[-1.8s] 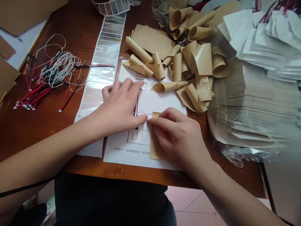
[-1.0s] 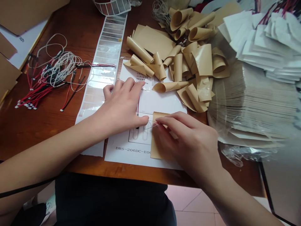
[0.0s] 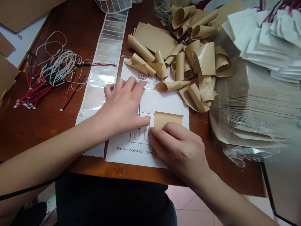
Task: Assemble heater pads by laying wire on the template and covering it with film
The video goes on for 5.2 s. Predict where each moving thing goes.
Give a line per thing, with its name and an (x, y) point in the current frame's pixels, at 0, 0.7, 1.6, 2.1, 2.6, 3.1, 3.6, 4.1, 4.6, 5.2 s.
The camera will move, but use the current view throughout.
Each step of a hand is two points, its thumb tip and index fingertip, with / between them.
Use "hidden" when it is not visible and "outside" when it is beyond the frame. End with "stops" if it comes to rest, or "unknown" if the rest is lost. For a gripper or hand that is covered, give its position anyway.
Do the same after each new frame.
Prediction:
right hand: (156, 131)/(154, 140) (156, 131)/(155, 141) (153, 135)/(156, 146) (152, 136)/(154, 143) (158, 138)/(152, 139) (155, 143)/(150, 145) (157, 141)/(151, 144) (153, 141)/(151, 145) stops

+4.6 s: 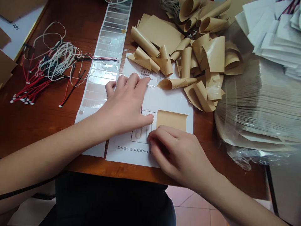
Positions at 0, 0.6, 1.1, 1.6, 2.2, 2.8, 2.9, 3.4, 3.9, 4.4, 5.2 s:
left hand: (149, 115)/(151, 83) (149, 115)/(151, 83) (149, 115)/(150, 82) (149, 115)/(150, 83) (149, 115)/(149, 83) (153, 112)/(149, 81) (151, 107)/(148, 81) (145, 111)/(150, 82) (146, 111)/(150, 82) (147, 119)/(151, 83) (142, 132)/(154, 89)
right hand: (155, 141)/(152, 145) (157, 140)/(152, 144) (157, 139)/(150, 144) (156, 138)/(150, 144) (156, 144)/(148, 145) (157, 150)/(149, 143) (155, 149)/(150, 143) (157, 147)/(152, 149) (164, 127)/(153, 125) (157, 128)/(154, 127) (151, 132)/(148, 130)

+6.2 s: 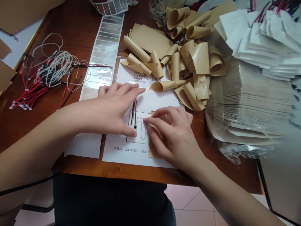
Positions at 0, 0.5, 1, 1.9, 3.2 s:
left hand: (134, 130)/(145, 92) (132, 116)/(141, 90) (134, 111)/(141, 88) (139, 115)/(142, 89) (143, 115)/(144, 88)

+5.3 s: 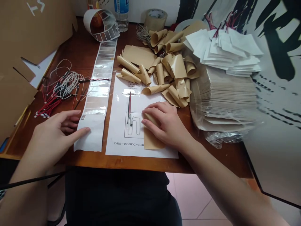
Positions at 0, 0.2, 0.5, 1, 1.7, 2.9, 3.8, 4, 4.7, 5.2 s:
small silver foil sticker: (83, 117) (85, 117) (88, 117) (92, 117) (93, 111) (129, 123) stops
left hand: (88, 127)/(78, 112) (92, 128)/(81, 110) (91, 123)/(77, 105) (95, 121)/(81, 102) (94, 124)/(93, 109) (119, 129)/(127, 123) (118, 127)/(127, 123) (118, 127)/(127, 124) (118, 130)/(129, 128) (117, 127)/(128, 124)
right hand: (144, 119)/(142, 116) (143, 118)/(142, 115) (109, 125)/(106, 128) (93, 115)/(96, 119) (96, 110)/(93, 116) (131, 123)/(128, 126) (130, 128)/(128, 128) (132, 130)/(129, 130) (130, 114)/(135, 106) (136, 121)/(132, 128)

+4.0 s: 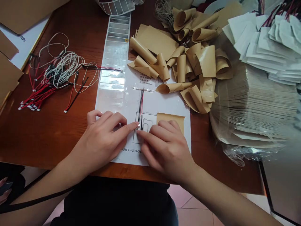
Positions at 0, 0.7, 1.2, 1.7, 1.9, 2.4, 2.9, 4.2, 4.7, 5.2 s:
right hand: (144, 137)/(139, 135) (144, 116)/(151, 106) (152, 127)/(144, 133) (148, 127)/(141, 130) (148, 127)/(141, 130) (148, 127)/(141, 130) (148, 126)/(140, 129) (146, 133)/(143, 138) (150, 129)/(146, 135) (148, 130)/(143, 134)

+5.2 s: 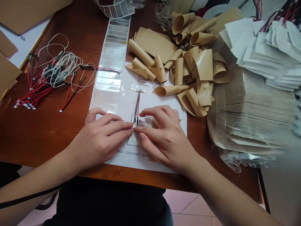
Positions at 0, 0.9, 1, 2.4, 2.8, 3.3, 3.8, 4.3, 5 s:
square of brown release paper: (157, 127) (157, 127) (157, 127) (157, 127) (157, 127) (157, 127) (157, 127) (157, 127) (165, 141)
left hand: (124, 132)/(133, 133) (123, 134)/(133, 133) (122, 133)/(133, 132) (123, 133)/(132, 131) (122, 133)/(132, 131) (123, 132)/(132, 132) (120, 133)/(131, 132) (121, 133)/(136, 131) (114, 129)/(136, 128)
right hand: (142, 132)/(138, 136) (143, 129)/(136, 131) (144, 128)/(136, 130) (141, 133)/(137, 133) (138, 135)/(138, 135) (142, 132)/(135, 130) (140, 135)/(134, 131) (170, 108)/(157, 110) (168, 121)/(166, 124)

